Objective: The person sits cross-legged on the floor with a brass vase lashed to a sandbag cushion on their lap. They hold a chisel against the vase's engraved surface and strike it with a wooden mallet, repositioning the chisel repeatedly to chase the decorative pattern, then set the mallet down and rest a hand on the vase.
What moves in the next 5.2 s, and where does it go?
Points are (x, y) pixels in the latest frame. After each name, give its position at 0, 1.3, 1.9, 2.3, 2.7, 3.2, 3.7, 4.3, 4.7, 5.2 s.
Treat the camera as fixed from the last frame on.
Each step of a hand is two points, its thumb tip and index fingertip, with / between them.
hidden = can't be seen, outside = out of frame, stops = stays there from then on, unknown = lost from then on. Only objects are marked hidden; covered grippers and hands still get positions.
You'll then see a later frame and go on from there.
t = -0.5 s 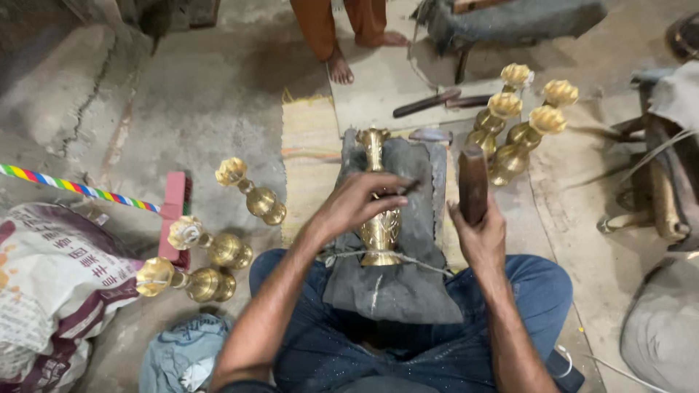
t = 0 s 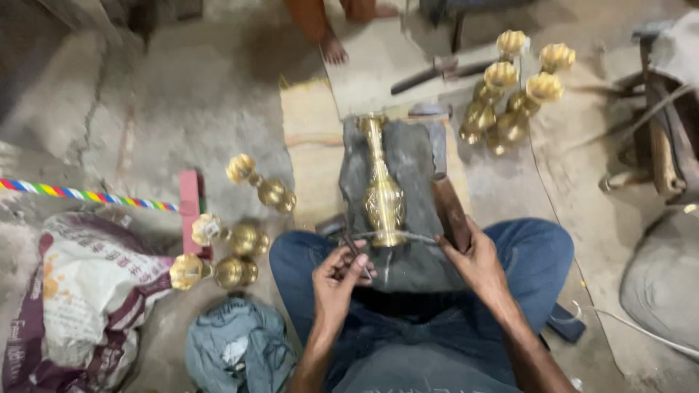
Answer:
wooden mallet stick: (452, 216) (458, 297) stops
small metal chisel: (353, 248) (356, 227) (312, 203) (323, 209) (322, 209) (392, 204) (471, 199) (466, 205) stops
left hand: (364, 260)/(364, 245) (370, 241)/(367, 229) (322, 203)/(321, 202) (332, 209)/(326, 203) (330, 214)/(325, 209) (377, 272)/(373, 267) (311, 250)/(286, 239) (287, 274)/(274, 265) (420, 323)/(436, 335) (417, 320)/(430, 322)
right hand: (441, 242)/(453, 224) (426, 247)/(430, 221) (476, 183)/(441, 152) (581, 151)/(511, 105) (371, 259)/(363, 237) (408, 252)/(398, 235) (459, 194)/(454, 185) (453, 199)/(450, 192) stops

